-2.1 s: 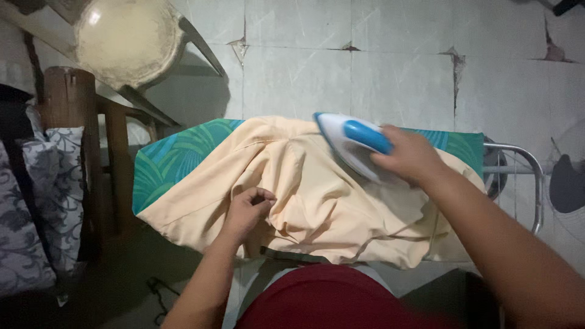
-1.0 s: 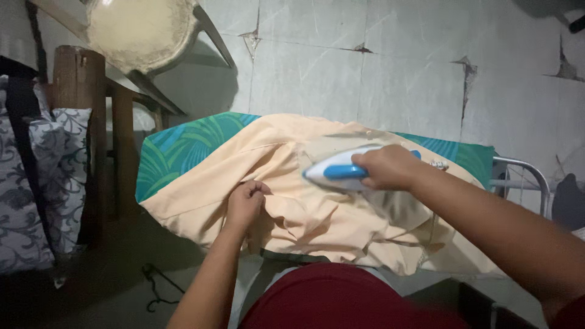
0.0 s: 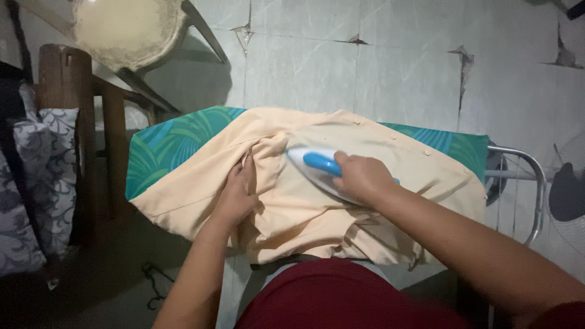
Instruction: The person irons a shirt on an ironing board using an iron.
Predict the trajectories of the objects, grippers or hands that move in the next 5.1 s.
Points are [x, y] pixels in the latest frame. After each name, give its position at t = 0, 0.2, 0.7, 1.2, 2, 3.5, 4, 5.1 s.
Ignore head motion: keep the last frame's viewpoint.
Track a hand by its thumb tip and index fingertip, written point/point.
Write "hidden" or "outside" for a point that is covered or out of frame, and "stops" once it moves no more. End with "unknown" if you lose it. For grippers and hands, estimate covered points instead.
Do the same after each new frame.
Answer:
blue and white iron: [334, 172] [336, 184] [332, 184] [322, 185] [332, 172] [333, 159] [331, 158] [327, 172]
right hand: [337, 178]/[341, 166] [339, 196]/[336, 185] [323, 211]/[336, 191] [309, 206]/[327, 188] [319, 187]/[337, 173] [315, 157]/[338, 152] [317, 159]/[337, 153] [313, 176]/[333, 168]

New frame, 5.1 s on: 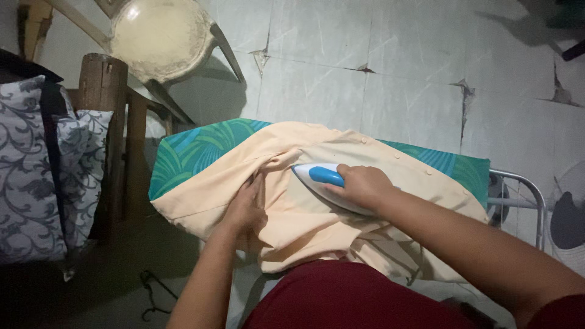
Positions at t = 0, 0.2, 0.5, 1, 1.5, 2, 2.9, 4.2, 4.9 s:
blue and white iron: [336, 185] [342, 187] [343, 173] [343, 177] [339, 176] [343, 185] [448, 279] [360, 206] [323, 187]
peach shirt: [313, 201] [314, 202] [313, 199] [312, 201] [313, 200] [311, 202] [326, 190] [317, 191] [313, 190]
left hand: [263, 217]/[259, 173] [263, 219]/[259, 176] [264, 215]/[259, 174] [263, 216]/[259, 175] [260, 216]/[257, 174] [267, 210]/[263, 169] [283, 135]/[255, 126] [257, 158]/[255, 152] [261, 156]/[256, 147]
right hand: [324, 188]/[342, 182] [328, 201]/[344, 186] [328, 171]/[347, 164] [327, 181]/[342, 177] [325, 178]/[344, 170] [327, 189]/[344, 184] [449, 278]/[464, 292] [341, 218]/[359, 209] [306, 186]/[325, 185]

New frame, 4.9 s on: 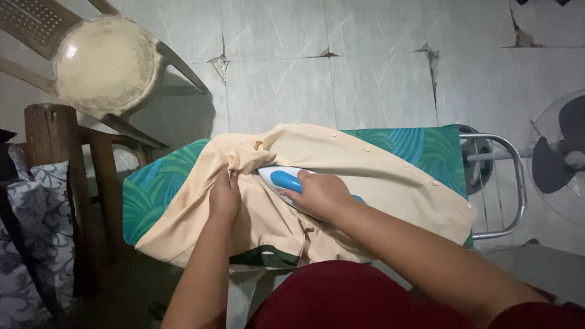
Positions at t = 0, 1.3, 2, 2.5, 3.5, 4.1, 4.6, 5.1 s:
blue and white iron: [302, 189] [441, 225] [442, 224] [421, 204] [500, 175] [510, 177] stops
peach shirt: [297, 190] [305, 191] [293, 185] [290, 189] [286, 186] [293, 192] [307, 188] [293, 191]
left hand: [236, 170]/[230, 162] [259, 148]/[239, 134] [243, 116]/[233, 107] [288, 201]/[275, 181] [221, 216]/[192, 213] [137, 116]/[153, 118] [176, 202]/[165, 206] [210, 202]/[187, 195]
right hand: [282, 193]/[304, 186] [434, 218]/[451, 227] [434, 222]/[450, 224] [414, 201]/[428, 205] [503, 165]/[516, 164] [368, 222]/[381, 232] [448, 147]/[459, 141] [413, 186]/[425, 187]

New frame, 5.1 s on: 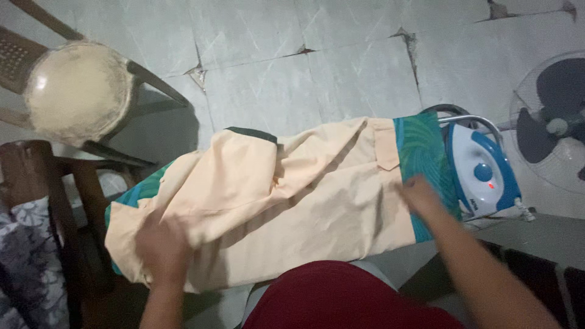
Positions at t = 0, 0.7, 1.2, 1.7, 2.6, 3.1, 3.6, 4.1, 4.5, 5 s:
blue and white iron: [481, 172] [480, 173] [490, 176] [421, 236] [359, 231] [321, 231] [276, 242] [232, 248] [213, 256] [195, 261]
peach shirt: [270, 206] [274, 208] [272, 202] [263, 201] [259, 204] [259, 204] [257, 201] [264, 199] [259, 203] [268, 201]
left hand: [182, 227]/[158, 222] [167, 205]/[144, 204] [164, 241]/[135, 243] [134, 232]/[145, 230] [155, 234]/[148, 229] [156, 237]/[150, 235] [154, 235]/[149, 226] [159, 236]/[153, 228] [144, 245]/[137, 231] [157, 239]/[148, 233]
right hand: [395, 187]/[409, 187] [481, 165]/[500, 150] [498, 171]/[516, 170] [411, 230]/[432, 230] [354, 238]/[369, 222] [314, 239]/[330, 224] [268, 259]/[280, 240] [226, 260]/[243, 241] [203, 270]/[220, 251] [181, 273]/[199, 255]

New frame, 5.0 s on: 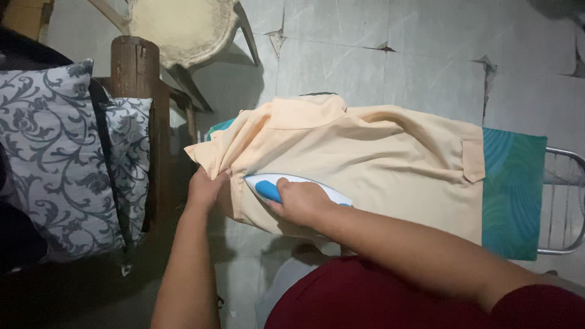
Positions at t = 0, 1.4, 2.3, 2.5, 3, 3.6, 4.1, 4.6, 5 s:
blue and white iron: [292, 196] [411, 207] [336, 167] [327, 175] [315, 172] [298, 159] [287, 153] [288, 158] [294, 174]
peach shirt: [343, 169] [324, 169] [329, 171] [332, 170] stops
left hand: [231, 172]/[218, 164] [219, 170]/[211, 162] [217, 166]/[208, 156] [219, 168]/[211, 161] [223, 169]/[211, 162] stops
right hand: [270, 205]/[285, 194] [401, 205]/[412, 203] [319, 154]/[334, 152] [305, 182]/[320, 168] [296, 191]/[308, 176] [272, 165]/[289, 155] [271, 152]/[287, 146] [270, 162]/[286, 151] [271, 192]/[285, 176]

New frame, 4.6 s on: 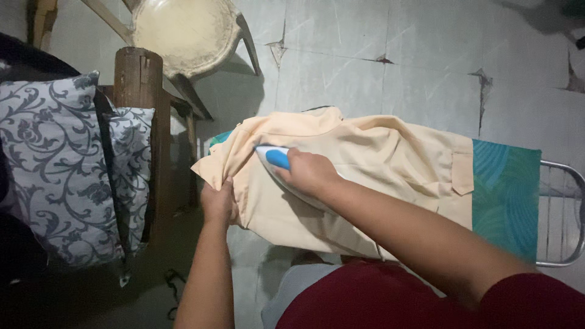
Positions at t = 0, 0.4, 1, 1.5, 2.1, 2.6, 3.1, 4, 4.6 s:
blue and white iron: [294, 172] [300, 187] [305, 192] [320, 204] [292, 203] [302, 211] [334, 224] [349, 191] [343, 192]
peach shirt: [338, 183] [339, 184] [336, 184] [345, 193] [349, 195] [352, 197] [336, 197] stops
left hand: [231, 179]/[222, 174] [230, 178]/[221, 172] [231, 180]/[212, 184] [233, 191]/[216, 189] [241, 203]/[224, 208] [240, 203]/[223, 204] [230, 201]/[209, 197] stops
right hand: [277, 176]/[292, 165] [277, 205]/[291, 189] [286, 193]/[304, 184] [309, 203]/[326, 194] [277, 197]/[295, 190] [284, 214]/[301, 205] [320, 219]/[337, 214] [347, 162]/[361, 172] [343, 165]/[355, 175]

